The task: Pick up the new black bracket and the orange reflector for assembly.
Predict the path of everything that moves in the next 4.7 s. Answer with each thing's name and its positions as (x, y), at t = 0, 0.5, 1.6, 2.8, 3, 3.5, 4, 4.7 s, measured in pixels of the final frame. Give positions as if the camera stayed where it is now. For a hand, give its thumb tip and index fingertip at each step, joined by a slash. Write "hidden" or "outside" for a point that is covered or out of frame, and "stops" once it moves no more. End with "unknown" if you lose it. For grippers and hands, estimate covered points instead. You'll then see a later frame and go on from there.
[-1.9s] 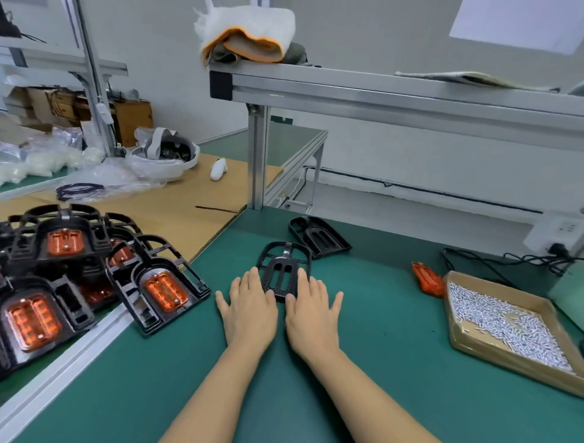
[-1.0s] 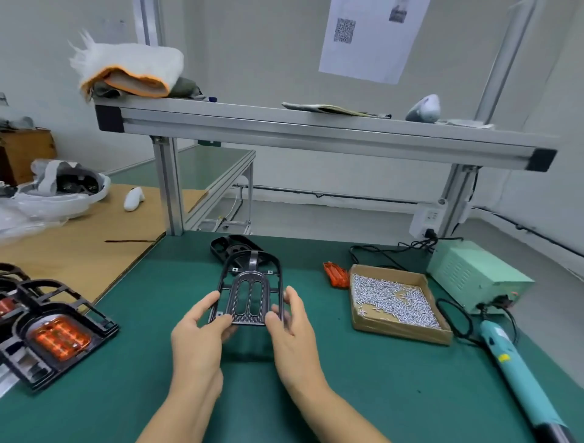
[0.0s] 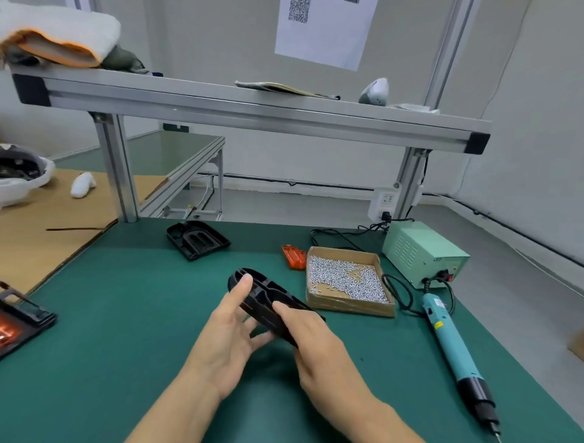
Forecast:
black plastic bracket: (271, 304) (275, 324) (279, 363) (267, 357) (269, 357) (263, 361) stops
orange reflector: (294, 256) (294, 256) (294, 256) (289, 252) (289, 253) (291, 265) (316, 305) (322, 316)
left hand: (253, 280)/(272, 281) (247, 309)/(254, 285) (252, 324)/(259, 297) (261, 342)/(261, 336) (264, 356)/(262, 342) (268, 320)/(268, 312) (299, 312)/(303, 292) (304, 327)/(309, 311)
right hand: (299, 346)/(271, 303) (309, 334)/(305, 308) (317, 340)/(307, 323) (284, 256)/(297, 249) (283, 256)/(297, 252) (285, 283)/(291, 258) (313, 332)/(329, 289) (325, 348)/(329, 304)

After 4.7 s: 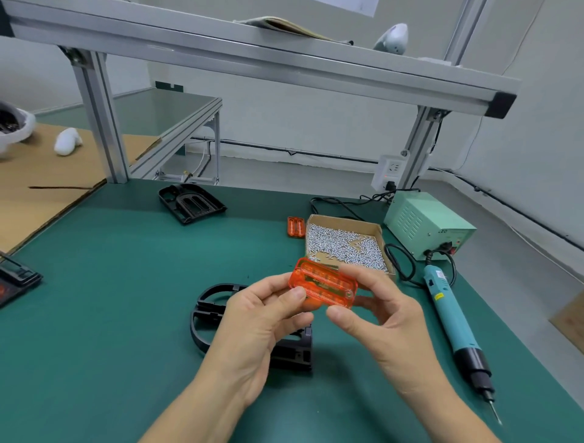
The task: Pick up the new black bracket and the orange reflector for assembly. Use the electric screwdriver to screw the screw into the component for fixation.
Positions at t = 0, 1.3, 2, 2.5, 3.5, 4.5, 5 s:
orange reflector: (323, 283) (275, 324) (276, 329) (277, 326) (288, 328) (293, 323) (312, 319)
teal electric screwdriver: (456, 327) (456, 327) (456, 327) (456, 327) (455, 324) (545, 283) (537, 285)
left hand: (304, 294)/(310, 278) (235, 302)/(252, 283) (239, 303)/(262, 299) (241, 303)/(260, 294) (292, 330)/(298, 322) (296, 338)/(302, 322) (326, 267)/(331, 268)
right hand: (326, 315)/(332, 271) (282, 332)/(287, 300) (274, 336)/(278, 308) (293, 326)/(291, 307) (422, 311)/(460, 291) (531, 248)/(530, 231) (488, 255)/(502, 241)

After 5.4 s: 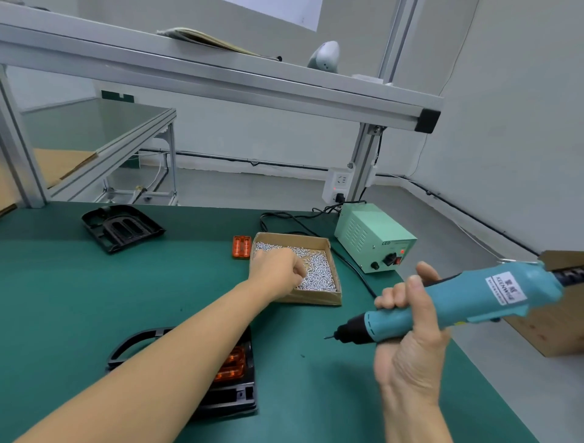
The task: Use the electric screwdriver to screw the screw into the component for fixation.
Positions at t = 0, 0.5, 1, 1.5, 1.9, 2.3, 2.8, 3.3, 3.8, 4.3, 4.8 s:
teal electric screwdriver: (447, 304) (426, 310) (422, 307) (420, 309) (434, 309) (401, 281) (374, 286) (356, 294) (353, 290) (357, 283) (294, 278)
small silver screw: hidden hidden hidden hidden hidden (262, 302) (256, 308) (257, 311) (248, 310) (248, 324) (227, 361)
left hand: (302, 273)/(307, 273) (299, 277)/(304, 281) (295, 272)/(303, 276) (307, 268)/(316, 267) (292, 279)/(286, 267) (258, 309)/(254, 294) (253, 316)/(248, 301) (253, 321)/(243, 305) (245, 317)/(235, 302) (221, 309)/(217, 282) (239, 416)/(252, 364)
right hand: (407, 278)/(415, 265) (391, 289)/(403, 279) (384, 288)/(397, 280) (377, 288)/(393, 282) (412, 282)/(419, 278) (425, 243)/(425, 248) (407, 240)/(408, 239) (388, 250)/(391, 236) (376, 246)/(380, 241) (368, 240)/(372, 245) (289, 255)/(295, 250)

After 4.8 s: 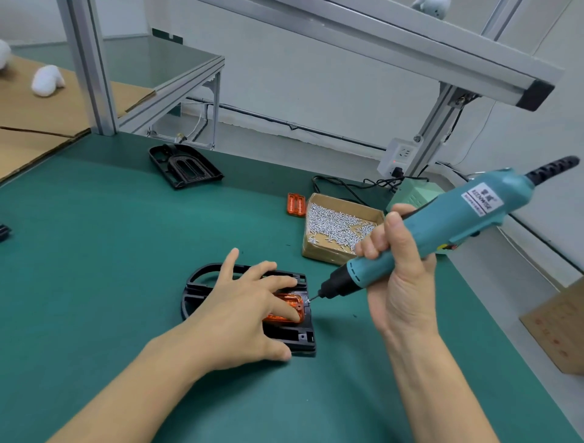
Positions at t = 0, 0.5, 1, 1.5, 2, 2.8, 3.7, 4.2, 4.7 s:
teal electric screwdriver: (427, 230) (394, 219) (338, 190) (358, 203) (359, 208) (434, 139) (478, 282) (479, 283) (473, 281)
small silver screw: (307, 302) (299, 304) (295, 303) (293, 304) (294, 306) hidden hidden hidden hidden
left hand: (301, 354)/(312, 312) (301, 350)/(312, 312) (300, 348)/(312, 312) (301, 348)/(311, 313) (302, 349)/(311, 312) (299, 347)/(309, 313) (329, 257)/(330, 255) (338, 241)/(338, 242) (336, 240)/(337, 247)
right hand: (382, 213)/(393, 209) (350, 210)/(357, 205) (292, 202)/(294, 194) (307, 214)/(312, 199) (310, 217)/(319, 219) (370, 146)/(380, 142) (454, 246)/(465, 249) (455, 251)/(461, 250) (446, 251)/(451, 251)

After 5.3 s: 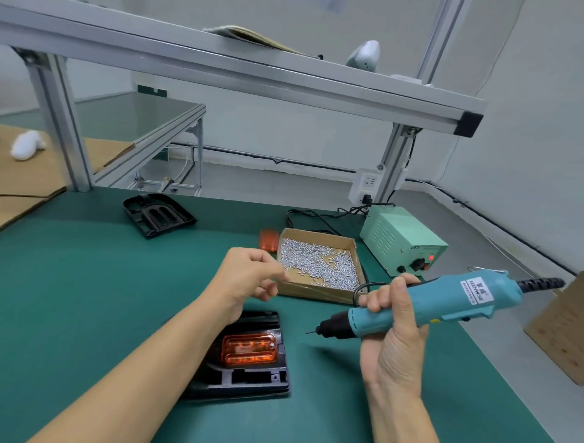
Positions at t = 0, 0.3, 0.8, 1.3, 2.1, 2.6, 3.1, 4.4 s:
teal electric screwdriver: (420, 306) (402, 297) (377, 287) (373, 279) (387, 267) (385, 268) (384, 268) (265, 237)
small silver screw: hidden hidden hidden hidden (260, 290) (259, 289) (257, 294) (222, 349)
left hand: (288, 280)/(280, 280) (259, 298)/(255, 297) (258, 308)/(250, 308) (254, 302)/(249, 302) (249, 296)/(246, 294) (246, 297)/(248, 295) (247, 311)/(254, 289) (226, 389)/(233, 317)
right hand: (392, 277)/(400, 277) (375, 267)/(383, 270) (347, 260)/(357, 259) (354, 250)/(361, 253) (379, 230)/(380, 241) unknown

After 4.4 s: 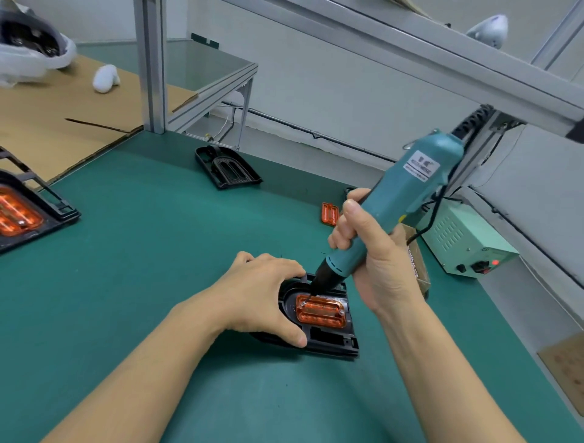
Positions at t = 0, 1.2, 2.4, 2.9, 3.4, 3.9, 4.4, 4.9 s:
teal electric screwdriver: (385, 208) (374, 209) (539, 245) (534, 333) (490, 347) (483, 343) (483, 346) (483, 348)
left hand: (310, 342)/(309, 279) (310, 339)/(304, 292) (310, 345)/(311, 281) (314, 346)/(320, 274) (313, 346)/(319, 264) (311, 345)/(318, 263) (310, 349)/(313, 271) (284, 325)/(312, 292)
right hand: (341, 205)/(348, 199) (324, 216)/(333, 213) (506, 218)/(509, 225) (502, 303)/(512, 325) (464, 318)/(493, 340) (453, 312)/(492, 340) (456, 310)/(487, 327) (457, 299)/(481, 309)

